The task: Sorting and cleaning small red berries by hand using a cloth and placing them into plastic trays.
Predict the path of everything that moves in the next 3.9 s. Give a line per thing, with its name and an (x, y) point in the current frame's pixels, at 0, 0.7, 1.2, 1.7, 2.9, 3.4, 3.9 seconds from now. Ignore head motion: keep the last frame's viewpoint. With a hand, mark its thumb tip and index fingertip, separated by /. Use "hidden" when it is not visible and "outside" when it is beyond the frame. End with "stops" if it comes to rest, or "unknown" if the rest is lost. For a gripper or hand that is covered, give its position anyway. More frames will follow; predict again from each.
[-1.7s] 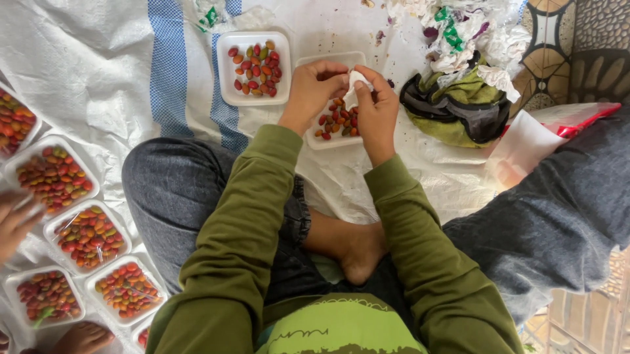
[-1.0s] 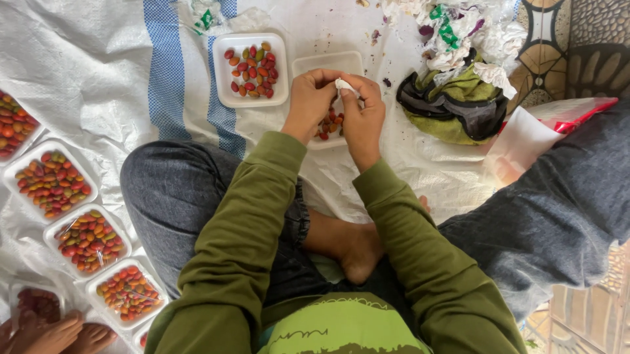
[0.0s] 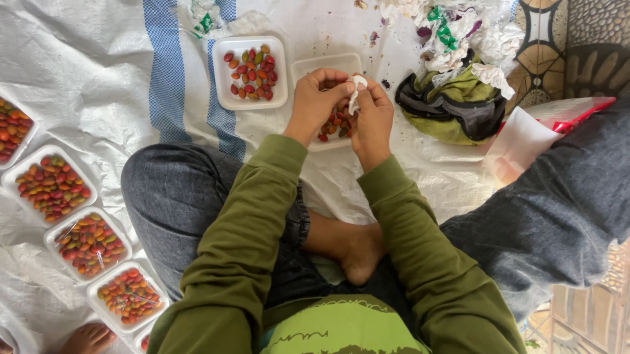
crumpled white tissue: (356, 89) (355, 86) (362, 86) (338, 98) (383, 75) (390, 68) (386, 64)
small red-orange berry: hidden hidden (353, 81) (339, 54) hidden hidden hidden
left hand: (354, 86)/(348, 77) (353, 86)/(352, 78) (358, 87)/(355, 76) (340, 60)/(344, 54) (336, 267)/(333, 273) (327, 254)/(326, 257) (372, 253)/(398, 250)
right hand: (361, 85)/(357, 77) (359, 82)/(357, 70) (366, 80)/(362, 71) (341, 92)/(336, 81) (389, 67)/(383, 56) (398, 63)/(393, 49) (394, 62)/(389, 48)

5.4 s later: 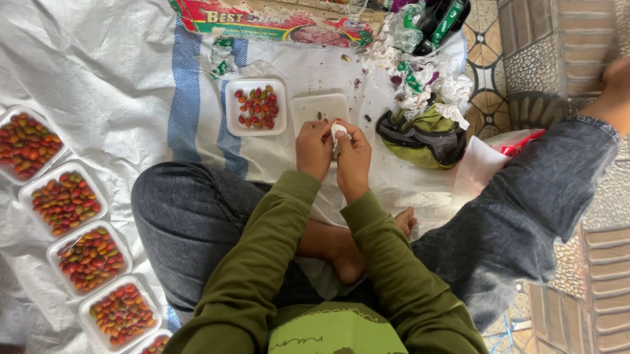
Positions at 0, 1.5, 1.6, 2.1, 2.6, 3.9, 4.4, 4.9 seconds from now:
crumpled white tissue: (337, 133) (344, 128) (348, 128) (351, 128) (350, 141) (384, 141) (378, 139) (384, 131)
left hand: (333, 132)/(334, 125) (340, 131)/(340, 126) (342, 134)/(343, 127) (242, 90)/(245, 90) (312, 115)/(321, 110) (370, 131)/(378, 122) (364, 136)/(368, 136) (375, 128)/(380, 121)
right hand: (338, 130)/(337, 122) (344, 125)/(341, 120) (346, 126)/(342, 122) (350, 124)/(346, 122) (352, 138)/(348, 136) (388, 136)/(386, 131) (382, 134)/(380, 131) (385, 129)/(382, 122)

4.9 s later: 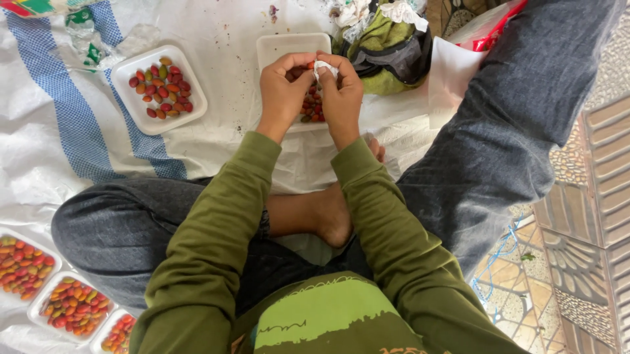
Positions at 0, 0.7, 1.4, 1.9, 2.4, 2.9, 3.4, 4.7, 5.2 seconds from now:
crumpled white tissue: (324, 70) (320, 69) (320, 68) (319, 61) (310, 62) (305, 63) (298, 66) (314, 63) (314, 68)
left hand: (313, 70)/(316, 58) (310, 76)/(316, 77) (311, 80)/(313, 80) (311, 76)/(311, 77) (300, 61)/(301, 61) (297, 57)/(303, 51) (290, 45)/(300, 58) (303, 66)/(313, 59) (298, 50)/(310, 56)
right hand: (323, 67)/(317, 59) (317, 67)/(314, 65) (316, 67)/(314, 68) (317, 60)/(314, 61) (308, 57)/(303, 54) (305, 54)/(302, 50) (298, 60)/(293, 53) (313, 59)/(308, 56) (309, 65)/(305, 60)

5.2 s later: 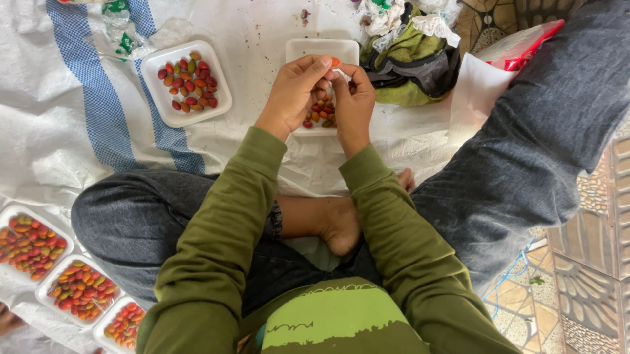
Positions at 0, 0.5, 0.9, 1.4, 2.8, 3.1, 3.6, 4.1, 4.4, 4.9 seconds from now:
left hand: (327, 58)/(338, 64) (203, 44)/(208, 44) (234, 56)/(242, 53) (291, 99)/(296, 104) (329, 70)/(332, 65) (336, 78)/(337, 70) (328, 73)/(336, 64) (334, 78)/(342, 71) (335, 79)/(343, 73) (335, 73)/(336, 75)
right hand: (336, 73)/(331, 68) (339, 70)/(336, 67) (341, 68)/(339, 65) (344, 68)/(341, 64) (341, 68)/(338, 67) (343, 68)/(340, 66) (339, 74)/(336, 70) (347, 74)/(346, 73) stops

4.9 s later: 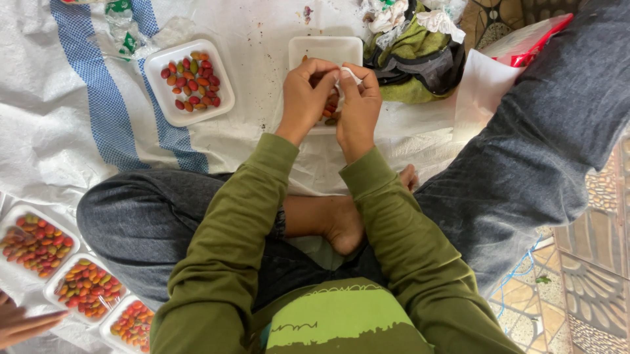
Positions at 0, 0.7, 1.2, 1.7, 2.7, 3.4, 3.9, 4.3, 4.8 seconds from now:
crumpled white tissue: (346, 78) (343, 76) (346, 91) (333, 97) (343, 86) (343, 81) (341, 65) (327, 71) (337, 75)
small red berry: hidden hidden (341, 75) (329, 62) hidden hidden hidden hidden hidden
left hand: (337, 71)/(338, 74) (335, 79)/(334, 80) (341, 80)/(339, 75) (328, 64)/(326, 63) (269, 61)/(276, 52) (314, 67)/(321, 65) (343, 77)/(347, 79) (324, 71)/(333, 69) (331, 78)/(338, 75)
right hand: (346, 71)/(345, 71) (340, 72)/(336, 71) (347, 66)/(346, 65) (326, 78)/(326, 78) (345, 70)/(339, 68) (345, 72)/(348, 54) (346, 68)/(343, 57) (333, 77)/(328, 68) (341, 74)/(340, 70)

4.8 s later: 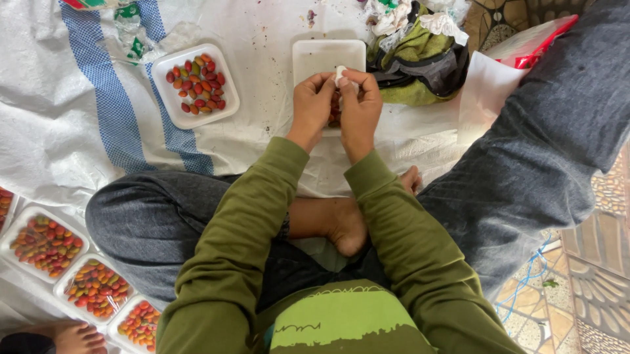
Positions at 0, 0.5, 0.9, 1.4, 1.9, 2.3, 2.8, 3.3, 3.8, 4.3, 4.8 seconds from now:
crumpled white tissue: (343, 77) (351, 83) (352, 80) (349, 87) (342, 72) (351, 77) (339, 77) (332, 84) (340, 83) (340, 84) (346, 85)
small yellow-orange berry: hidden (348, 76) (349, 78) (349, 80) (349, 82) (349, 84) (337, 70) (329, 57) (234, 34) hidden hidden
left hand: (337, 79)/(344, 77) (344, 77)/(347, 73) (349, 81)/(349, 73) (343, 82)/(347, 78) (343, 78)/(344, 73) (347, 86)/(349, 81) (336, 72)/(339, 65) (324, 54)/(331, 60) (230, 30)/(237, 38) (198, 75)/(200, 73) (312, 88)/(315, 89)

